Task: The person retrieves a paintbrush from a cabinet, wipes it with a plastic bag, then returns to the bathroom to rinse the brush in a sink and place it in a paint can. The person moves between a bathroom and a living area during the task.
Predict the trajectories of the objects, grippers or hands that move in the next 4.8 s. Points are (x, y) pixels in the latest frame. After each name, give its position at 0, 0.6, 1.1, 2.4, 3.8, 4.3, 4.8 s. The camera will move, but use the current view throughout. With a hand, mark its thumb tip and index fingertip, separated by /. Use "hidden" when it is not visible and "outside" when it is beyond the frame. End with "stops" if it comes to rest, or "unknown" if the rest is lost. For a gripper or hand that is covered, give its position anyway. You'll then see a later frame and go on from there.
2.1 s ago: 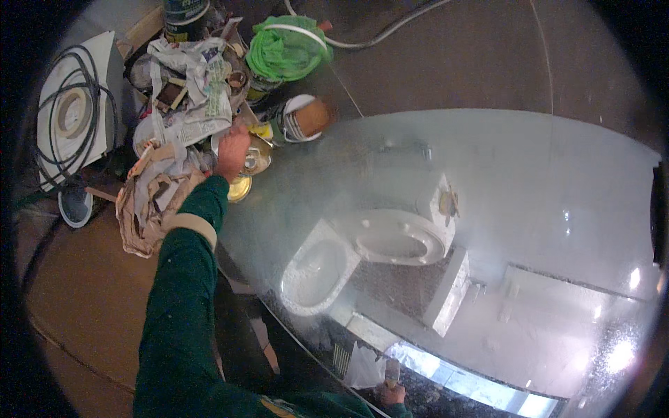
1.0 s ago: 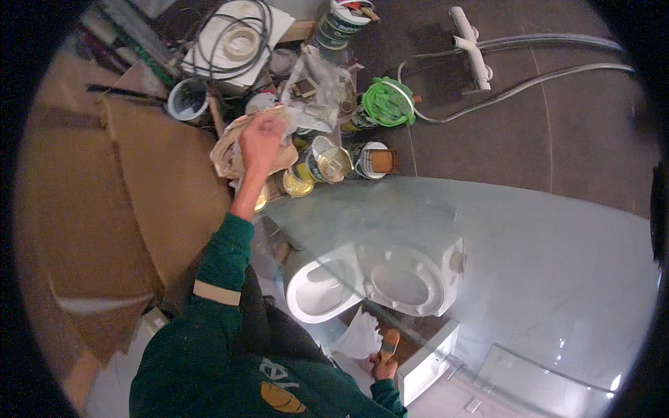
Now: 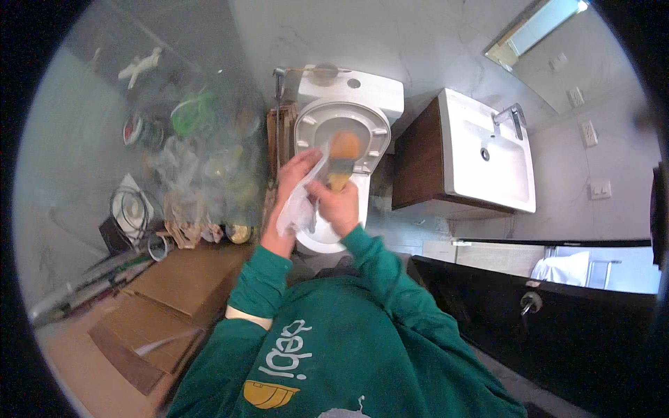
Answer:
wooden-handled paintbrush: (341, 165) (421, 205) (481, 250) (508, 322) (383, 340) (487, 292) (549, 303)
thin white plastic bag: (300, 204) (367, 201) (439, 237) (477, 237) (483, 222) (499, 229) (549, 280)
dark brown door with silver lever handle: (544, 313) (544, 313) (544, 313) (563, 335) (417, 414) stops
left hand: (313, 164)/(316, 157) (358, 184)/(359, 183) (385, 159)/(386, 156) (480, 221)/(479, 218) (491, 211)/(491, 213) (505, 223)/(506, 222) (553, 275)/(553, 275)
right hand: (311, 186)/(316, 174) (386, 203)/(388, 206) (460, 247)/(462, 246) (507, 320)/(514, 317) (395, 337)/(391, 333) (486, 282)/(481, 283) (548, 293)/(548, 292)

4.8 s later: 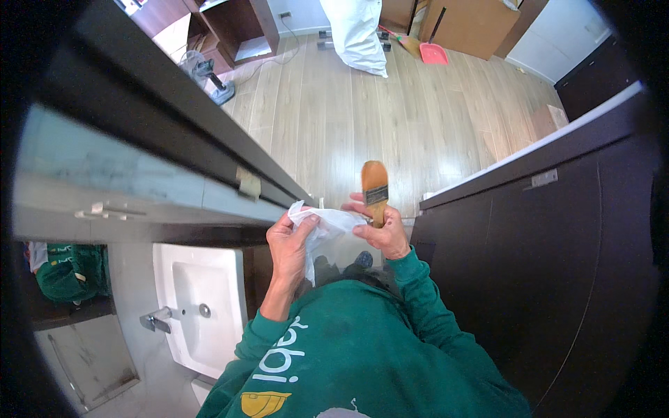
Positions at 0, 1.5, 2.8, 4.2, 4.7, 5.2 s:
wooden-handled paintbrush: (375, 195) outside outside outside outside outside
thin white plastic bag: (326, 227) (303, 17) outside outside outside outside
left hand: (313, 218)/(314, 211) (286, 25)/(282, 23) outside outside outside outside/(229, 1)
right hand: (355, 219)/(352, 202) (319, 2)/(319, 5) outside outside outside outside

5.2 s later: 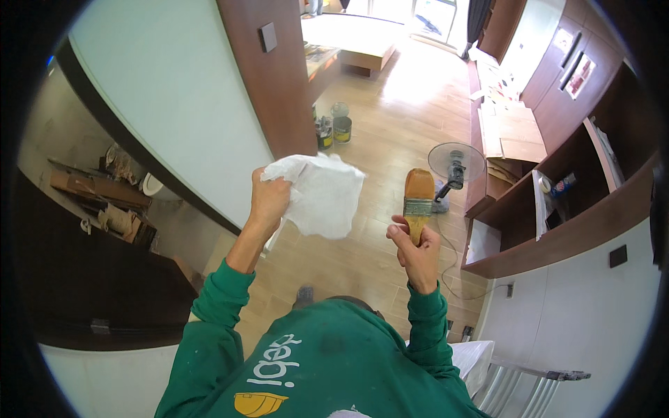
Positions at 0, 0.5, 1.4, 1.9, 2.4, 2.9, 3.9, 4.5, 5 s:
wooden-handled paintbrush: (417, 207) (352, 224) (337, 214) (344, 212) (353, 188) (344, 184) (322, 191) (299, 213) (301, 222)
thin white plastic bag: (322, 193) (311, 177) (322, 170) (315, 177) (312, 165) (304, 170) (289, 174) (271, 202) (285, 201)
left hand: (295, 175)/(302, 169) (288, 164)/(295, 157) (290, 150)/(299, 145) (298, 163)/(307, 147) (214, 161)/(218, 156) (311, 194)/(317, 189) (288, 211)/(290, 209) (289, 219)/(292, 211) (292, 225)/(292, 207)
right hand: (397, 226)/(395, 227) (373, 234)/(377, 196) (363, 220)/(345, 212) (368, 217)/(352, 207) (377, 200)/(365, 185) (365, 195)/(356, 181) (334, 194)/(331, 198) (308, 223)/(312, 216) (308, 229)/(310, 213)

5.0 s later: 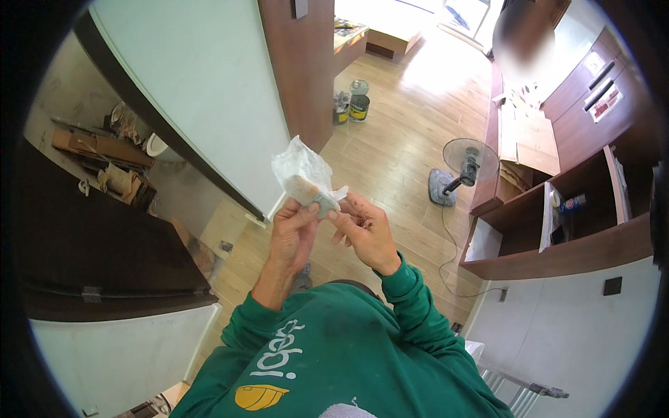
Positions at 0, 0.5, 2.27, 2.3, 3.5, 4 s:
wooden-handled paintbrush: (322, 204) (317, 202) (328, 245) (328, 247) (260, 299) (203, 309)
thin white plastic bag: (307, 179) (293, 180) (315, 244) (315, 246) (224, 290) (170, 305)
left hand: (313, 206)/(314, 186) (285, 171)/(299, 168) (299, 246)/(310, 236) (300, 248)/(310, 239) (181, 276)/(186, 269) (161, 321)/(154, 309)
right hand: (331, 213)/(333, 195) (344, 221)/(336, 205) (354, 258)/(343, 234) (353, 262)/(343, 236) (272, 301)/(261, 291) (211, 311)/(200, 297)

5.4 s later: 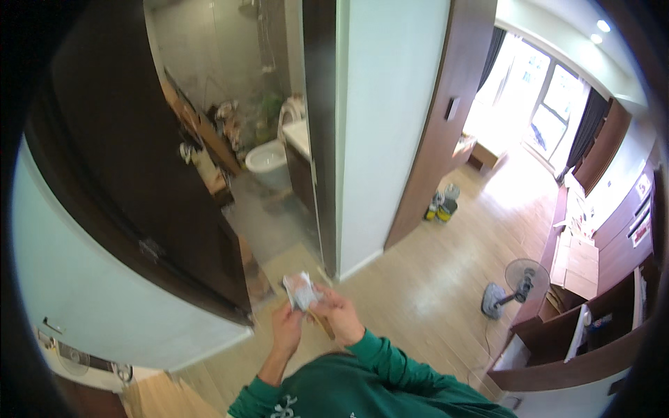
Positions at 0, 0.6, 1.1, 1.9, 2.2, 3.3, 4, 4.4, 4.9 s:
wooden-handled paintbrush: (310, 302) (311, 277) (323, 268) (314, 266) (319, 252) (231, 283) (207, 379) (203, 370) (196, 346)
thin white plastic bag: (301, 291) (305, 264) (321, 255) (311, 252) (317, 241) (222, 269) (192, 374) (188, 363) (186, 344)
left hand: (300, 309)/(305, 298) (304, 289)/(309, 279) (315, 281)/(320, 270) (287, 255)/(286, 242) (290, 251)/(291, 239) (224, 302)/(225, 291) (180, 375)/(174, 362) (173, 369)/(167, 359) (191, 354)/(179, 340)
right hand: (312, 304)/(311, 286) (317, 280)/(315, 266) (329, 275)/(324, 268) (320, 271)/(318, 255) (326, 262)/(324, 246) (238, 291)/(233, 273) (216, 374)/(204, 372) (207, 366)/(198, 363) (207, 350)/(199, 335)

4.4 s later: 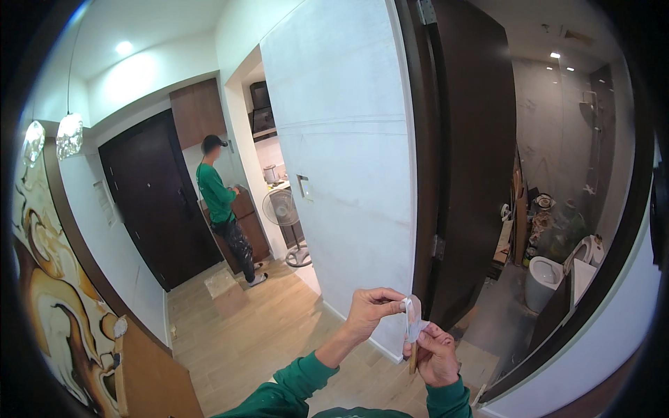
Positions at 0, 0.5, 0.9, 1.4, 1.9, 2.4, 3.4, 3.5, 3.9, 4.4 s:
wooden-handled paintbrush: (413, 330) (432, 317) (418, 322) (381, 328) (362, 325) (327, 331) (232, 322) (218, 315) (205, 298) (200, 271)
thin white plastic bag: (413, 317) (429, 309) (417, 313) (380, 317) (360, 314) (323, 321) (230, 318) (216, 310) (204, 295) (199, 268)
left hand: (399, 306)/(405, 299) (427, 316)/(429, 302) (415, 315)/(416, 307) (379, 325)/(380, 315) (360, 322)/(359, 310) (323, 335)/(326, 328) (234, 321)/(236, 318) (221, 315)/(223, 311) (207, 302)/(210, 299) (202, 273)/(204, 271)
right hand: (420, 332)/(416, 324) (432, 327)/(439, 316) (427, 334)/(438, 317) (388, 323)/(386, 313) (362, 331)/(358, 322) (327, 338)/(323, 335) (235, 331)/(233, 331) (222, 323)/(220, 324) (206, 305)/(203, 306) (202, 276)/(200, 277)

